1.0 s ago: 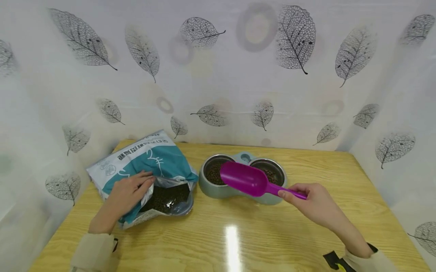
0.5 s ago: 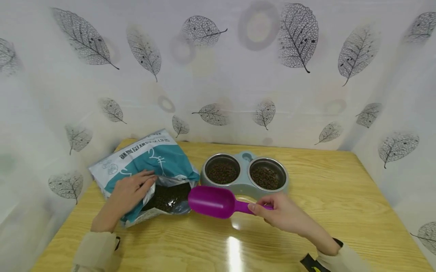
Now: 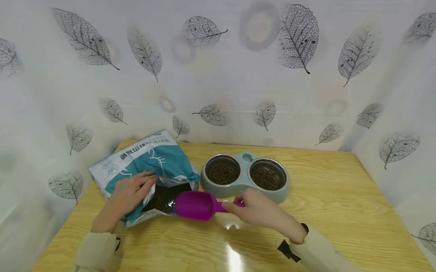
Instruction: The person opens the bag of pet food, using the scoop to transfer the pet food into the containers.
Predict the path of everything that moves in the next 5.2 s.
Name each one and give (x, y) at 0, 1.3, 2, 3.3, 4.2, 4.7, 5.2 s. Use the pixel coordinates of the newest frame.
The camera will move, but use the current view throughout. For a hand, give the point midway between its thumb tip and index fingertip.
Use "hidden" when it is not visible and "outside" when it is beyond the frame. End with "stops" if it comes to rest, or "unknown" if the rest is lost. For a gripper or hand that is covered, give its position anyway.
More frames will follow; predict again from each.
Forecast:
purple plastic scoop: (208, 206) (189, 202) (201, 204) (270, 175) (297, 170) (284, 170) (226, 202)
right hand: (231, 212) (207, 207) (226, 212) (293, 188) (313, 182) (302, 184) (252, 211)

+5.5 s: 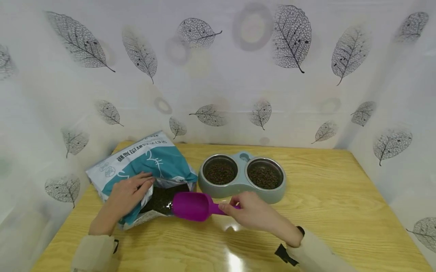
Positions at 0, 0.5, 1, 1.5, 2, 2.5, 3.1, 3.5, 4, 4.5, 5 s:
purple plastic scoop: (205, 207) (187, 203) (184, 202) (194, 205) (204, 202) (223, 192) (277, 172) (291, 170) (288, 169) (304, 168) (327, 180)
right hand: (225, 212) (203, 205) (202, 205) (217, 210) (228, 209) (252, 203) (299, 185) (309, 182) (306, 182) (322, 186) (342, 202)

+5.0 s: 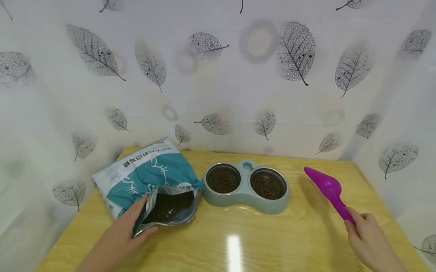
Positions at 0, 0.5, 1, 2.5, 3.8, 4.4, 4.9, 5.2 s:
purple plastic scoop: (331, 191) (321, 206) (319, 203) stops
teal and white pet food bag: (149, 184) (149, 185) (149, 186) (134, 167) (136, 166) (136, 167) stops
left hand: (153, 210) (145, 230) (143, 232) (73, 151) (85, 148) (93, 146) (106, 144) (113, 141)
right hand: (346, 214) (332, 236) (280, 209) (178, 125) (161, 123) (159, 127) (151, 131) (147, 132)

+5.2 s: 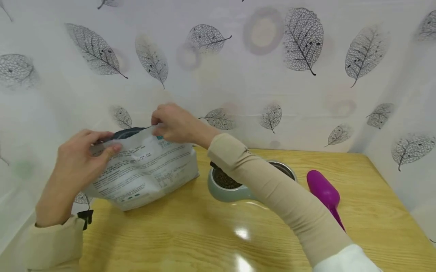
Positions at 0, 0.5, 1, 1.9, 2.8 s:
left hand: (116, 140) (124, 138) (128, 139) (117, 146) unknown
right hand: (151, 130) (145, 133) (143, 135) (153, 133) unknown

